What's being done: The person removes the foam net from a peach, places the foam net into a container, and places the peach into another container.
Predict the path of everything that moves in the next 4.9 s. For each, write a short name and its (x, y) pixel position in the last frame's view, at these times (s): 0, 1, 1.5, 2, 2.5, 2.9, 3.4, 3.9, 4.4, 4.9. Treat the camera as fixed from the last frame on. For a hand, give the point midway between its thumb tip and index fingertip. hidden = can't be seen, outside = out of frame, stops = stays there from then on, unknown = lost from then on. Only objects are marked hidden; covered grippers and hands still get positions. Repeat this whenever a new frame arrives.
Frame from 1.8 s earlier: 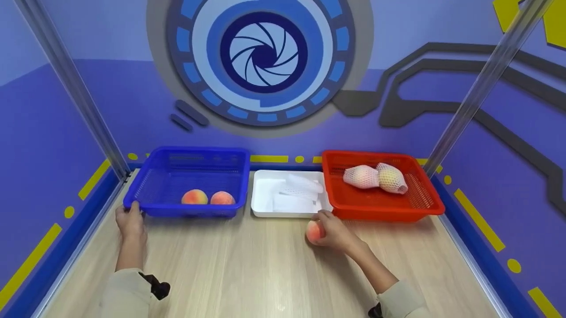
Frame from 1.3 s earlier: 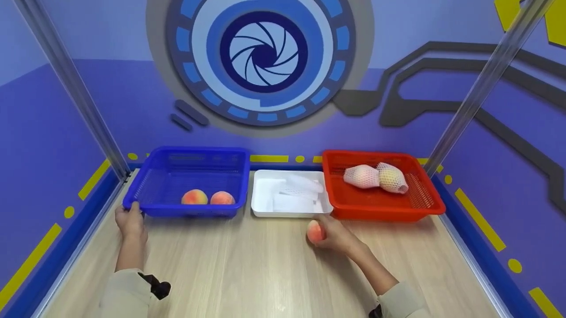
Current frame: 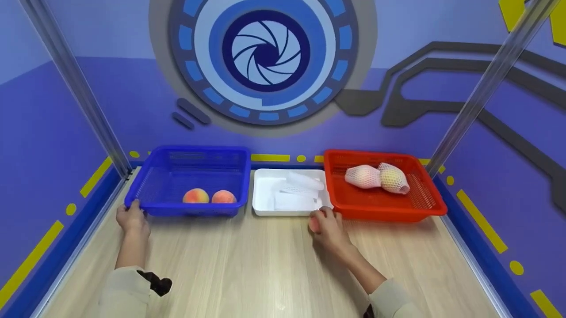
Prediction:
pink peach: (317, 224) (295, 220) (290, 215) (276, 208) (260, 202) (249, 193) (233, 183) (230, 179) (229, 181) (224, 184)
right hand: (316, 228) (295, 225) (289, 220) (275, 212) (259, 205) (249, 195) (233, 183) (230, 180) (227, 181) (223, 187)

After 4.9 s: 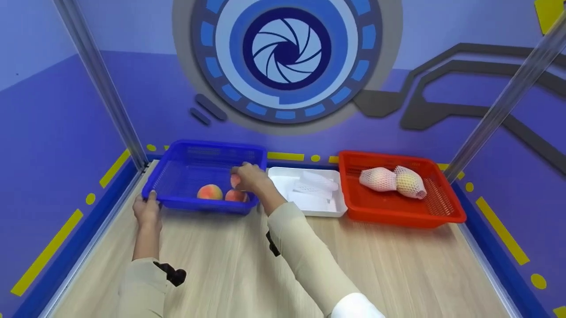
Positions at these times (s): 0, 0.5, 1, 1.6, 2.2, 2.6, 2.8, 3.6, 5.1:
pink peach: (239, 181) (225, 181) (234, 179) (238, 191) (238, 191) (235, 200) (235, 201) (242, 192) (231, 197)
left hand: (154, 194) (153, 195) (154, 194) (154, 194) (154, 194) (153, 194) (154, 194) (158, 199) (173, 186)
right hand: (238, 184) (224, 182) (232, 182) (235, 193) (236, 194) (232, 203) (231, 205) (244, 191) (303, 194)

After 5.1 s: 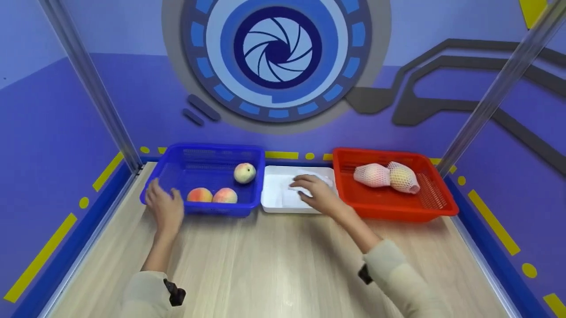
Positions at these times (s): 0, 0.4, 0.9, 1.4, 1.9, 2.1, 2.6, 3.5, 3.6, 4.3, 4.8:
white foam net: (371, 175) (371, 175) (371, 175) (371, 175) (371, 175) (371, 175) (371, 175) (370, 174) (369, 174) (369, 182) (373, 192)
orange-pink peach: (372, 175) (372, 175) (372, 175) (372, 175) (372, 175) (372, 175) (372, 175) (372, 174) (371, 174) (371, 183) (376, 193)
left hand: (167, 187) (221, 186) (269, 196) (302, 206) (327, 208) (336, 202) (349, 196) stops
right hand: (297, 192) (344, 196) (367, 193) (374, 192) (379, 194) (380, 193) (380, 188) (380, 177) (376, 176) (378, 181) (381, 192)

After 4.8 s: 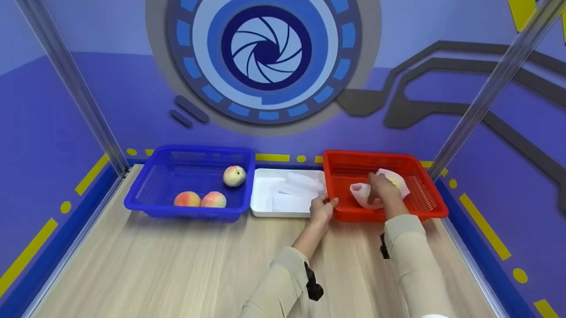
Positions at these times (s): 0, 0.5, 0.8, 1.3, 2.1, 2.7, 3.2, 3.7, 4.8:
white foam net: (364, 195) (365, 196) (366, 197) (365, 194) (362, 180) (361, 181) (350, 190) (332, 199) (287, 239)
orange-pink peach: (367, 196) (367, 197) (367, 198) (367, 195) (363, 181) (362, 182) (351, 191) (333, 200) (287, 240)
left hand: (340, 201) (339, 200) (339, 200) (339, 200) (339, 200) (335, 199) (292, 207) (265, 210) (255, 202)
right hand: (372, 195) (364, 200) (368, 200) (365, 197) (360, 182) (360, 183) (349, 191) (331, 200) (289, 240)

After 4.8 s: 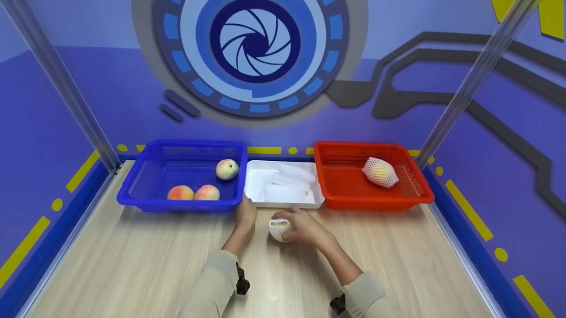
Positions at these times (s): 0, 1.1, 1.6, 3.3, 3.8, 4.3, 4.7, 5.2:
right hand: (283, 230) (293, 223) (288, 225) (296, 219) (296, 223) (301, 225) (301, 221) (302, 218)

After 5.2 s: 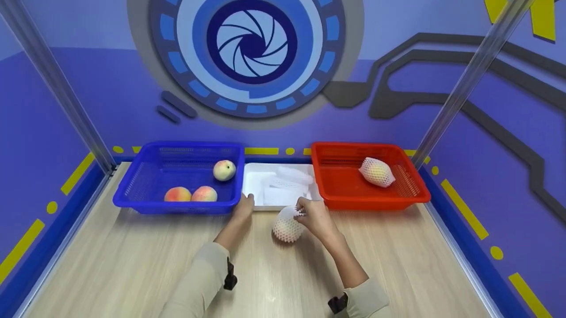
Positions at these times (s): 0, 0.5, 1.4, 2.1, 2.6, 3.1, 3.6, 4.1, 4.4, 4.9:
white foam net: (288, 224) (289, 225) (289, 221) (291, 201) (288, 179) (270, 185) (270, 194) stops
right hand: (300, 219) (303, 219) (298, 215) (304, 198) (303, 179) (286, 183) (289, 192) (289, 196) (295, 193) (289, 206)

